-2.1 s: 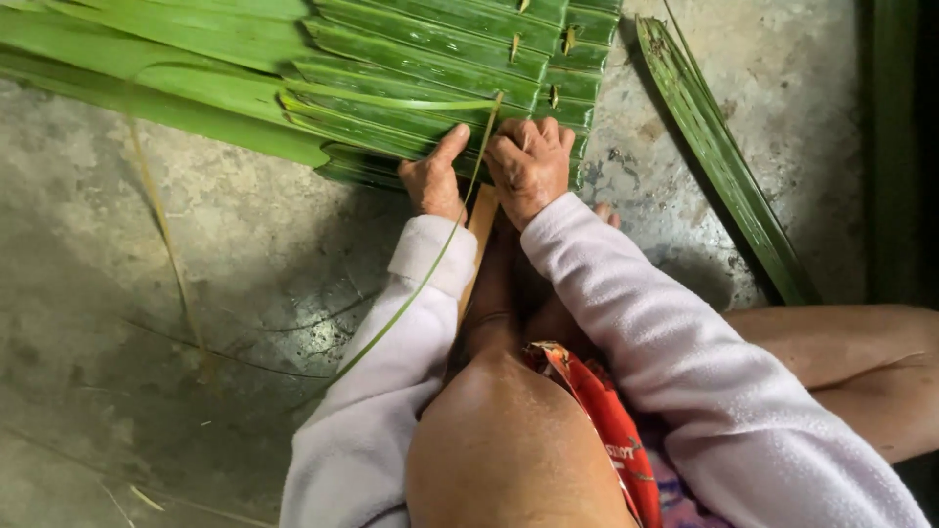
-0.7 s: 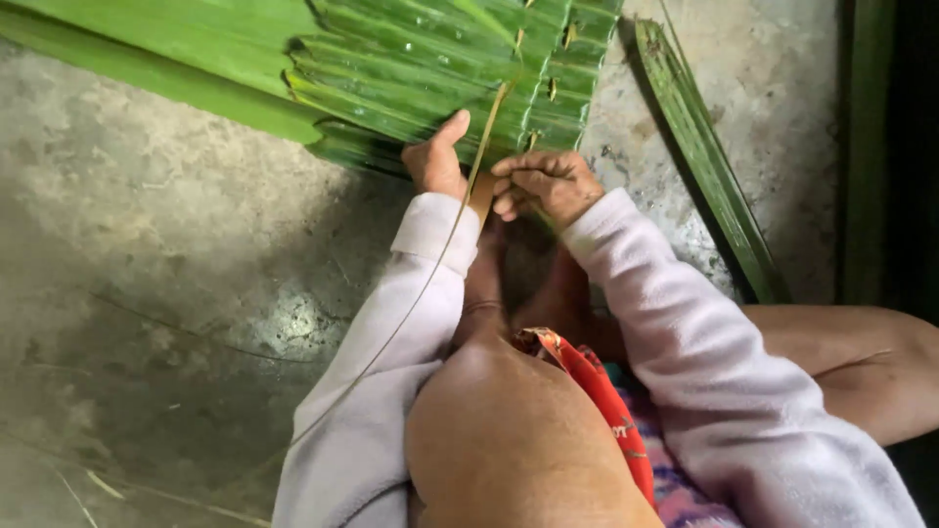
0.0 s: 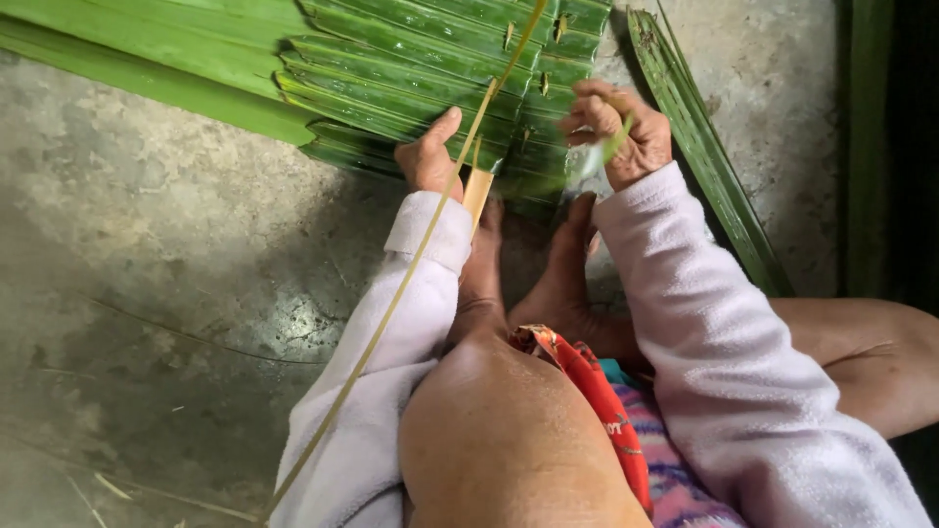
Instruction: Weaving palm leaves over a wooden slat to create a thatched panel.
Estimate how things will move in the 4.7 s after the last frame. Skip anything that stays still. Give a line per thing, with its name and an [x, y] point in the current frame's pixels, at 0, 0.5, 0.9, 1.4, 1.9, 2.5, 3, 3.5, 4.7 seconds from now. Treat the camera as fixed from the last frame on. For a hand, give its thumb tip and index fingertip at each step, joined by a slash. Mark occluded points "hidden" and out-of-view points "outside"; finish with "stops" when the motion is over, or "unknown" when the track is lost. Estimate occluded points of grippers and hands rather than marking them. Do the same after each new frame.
thin palm stitching strip: [448, 191] [536, 175] [450, 204] [459, 163] [443, 118] [420, 147] [434, 139] [458, 176] [439, 172]
palm leaf panel on wooden slat: [414, 76] [412, 78] [415, 73] [430, 59] [424, 51] [428, 49] [417, 52] [423, 65] [408, 58]
left hand: [450, 117]/[448, 115] [448, 116]/[447, 114] [450, 116]/[437, 119] [450, 132]/[439, 145] [455, 119]/[453, 134] [451, 105]/[449, 113] [448, 114]/[443, 118] [461, 111]/[457, 123] [448, 99]/[445, 125]
right hand: [585, 107]/[580, 91] [543, 116]/[541, 115] [451, 167]/[442, 164] [457, 101]/[446, 73] [447, 83]/[457, 90] [441, 105]/[437, 98] [458, 117]/[443, 79] [472, 153]/[466, 151] [455, 212]/[446, 196]

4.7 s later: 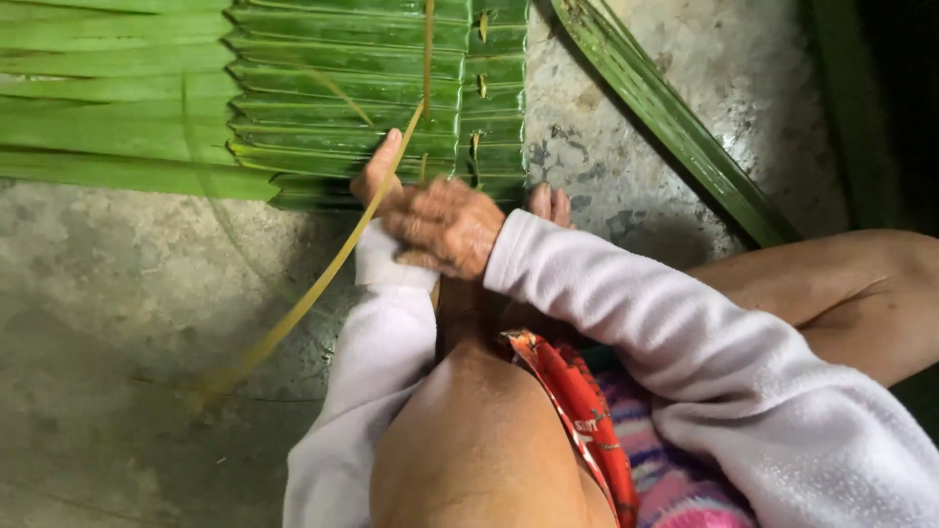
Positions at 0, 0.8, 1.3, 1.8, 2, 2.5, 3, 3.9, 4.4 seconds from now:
thin palm stitching strip: [374, 205] [385, 201] [390, 215] [416, 255] [417, 246] [399, 217] [367, 388] [385, 257] [377, 316]
palm leaf panel on wooden slat: [349, 91] [354, 84] [357, 92] [358, 94] [360, 93] [362, 86] [364, 106] [366, 105] [353, 107]
left hand: [397, 120]/[406, 143] [390, 132]/[405, 146] [384, 140]/[402, 156] [411, 126]/[429, 132] [386, 144]/[406, 155] [405, 138]/[401, 157] [398, 138]/[392, 149] [402, 125]/[385, 137] [409, 143]/[391, 137]
right hand: [396, 241]/[391, 225] [427, 243]/[400, 186] [409, 206]/[419, 205] [378, 334]/[375, 310] [413, 257]/[389, 205] [411, 223]/[420, 221] [492, 268]/[490, 240] [405, 243]/[414, 239] [389, 325]/[346, 272]

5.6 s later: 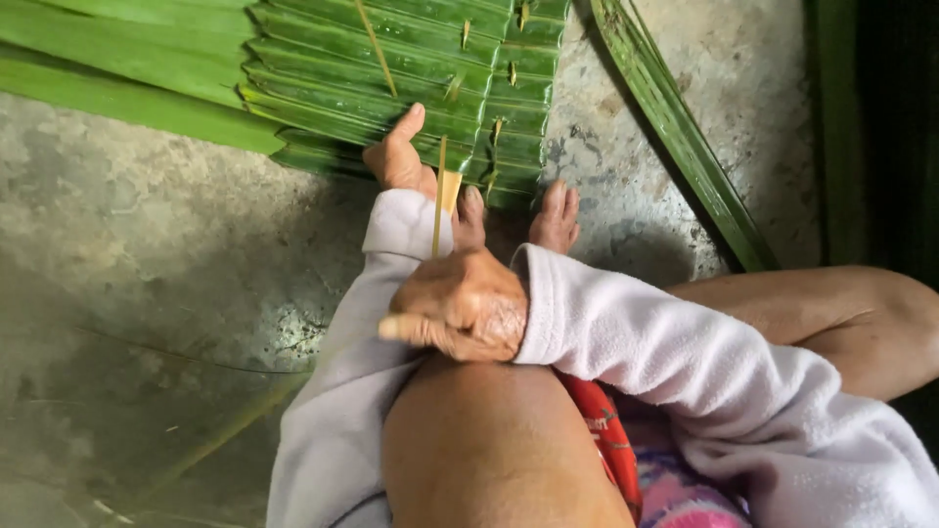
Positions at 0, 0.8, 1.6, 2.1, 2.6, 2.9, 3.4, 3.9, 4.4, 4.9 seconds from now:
thin palm stitching strip: [389, 323] [412, 173] [439, 325] [402, 187] [391, 210] [389, 207] [430, 180] [365, 254] [313, 272] [307, 224]
palm leaf panel on wooden slat: [374, 81] [377, 81] [379, 87] [386, 86] [380, 92] [390, 82] [366, 61] [369, 58] [359, 52] [350, 55]
left hand: [421, 112]/[381, 127] [436, 106]/[414, 119] [422, 118]/[397, 121] [423, 105]/[395, 125] [434, 102]/[401, 124] [437, 99]/[403, 121] [409, 98]/[378, 124] [406, 104]/[384, 119] [401, 126]/[394, 151] [397, 111]/[385, 135]
right hand: [448, 292]/[462, 280] [420, 199]/[438, 224] [418, 312]/[400, 286] [419, 232]/[443, 273] [403, 247]/[429, 283] [426, 250]/[451, 255] [404, 242]/[420, 249] [406, 307]/[426, 298] [407, 327]/[426, 320] [422, 303]/[440, 293]

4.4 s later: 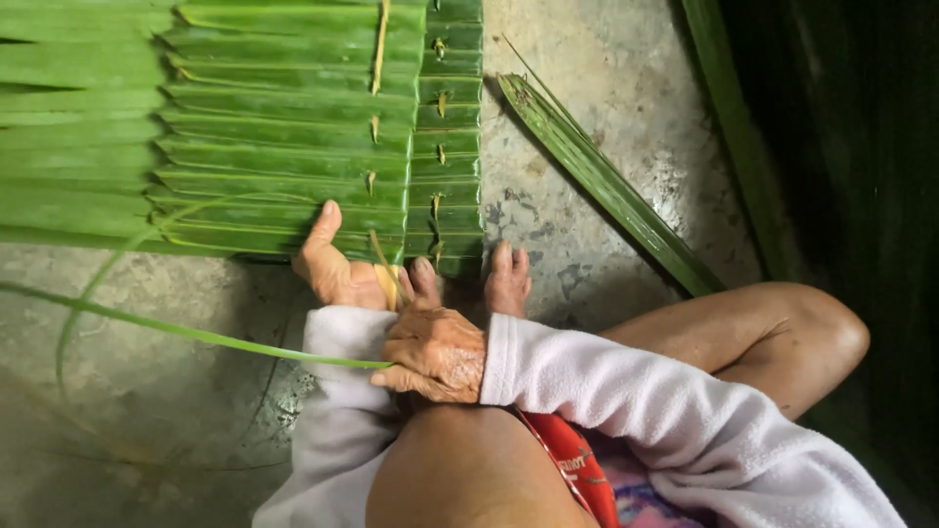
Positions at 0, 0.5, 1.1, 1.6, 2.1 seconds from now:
thin palm stitching strip: [249, 346] [231, 306] [268, 326] [366, 393] [366, 393]
palm leaf panel on wooden slat: [291, 129] [285, 130] [288, 113] [285, 106] [278, 114]
narrow bunch of palm leaflets: [607, 183] [607, 183] [607, 183] [566, 129] [618, 123]
left hand: [346, 185]/[346, 207] [342, 171]/[337, 193] [341, 133]/[333, 147] [316, 164]/[329, 159] [365, 271]/[362, 261]
right hand: [372, 378]/[393, 367] [382, 352]/[402, 339] [399, 307]/[397, 285] [574, 204]/[576, 144] [659, 156]/[643, 126]

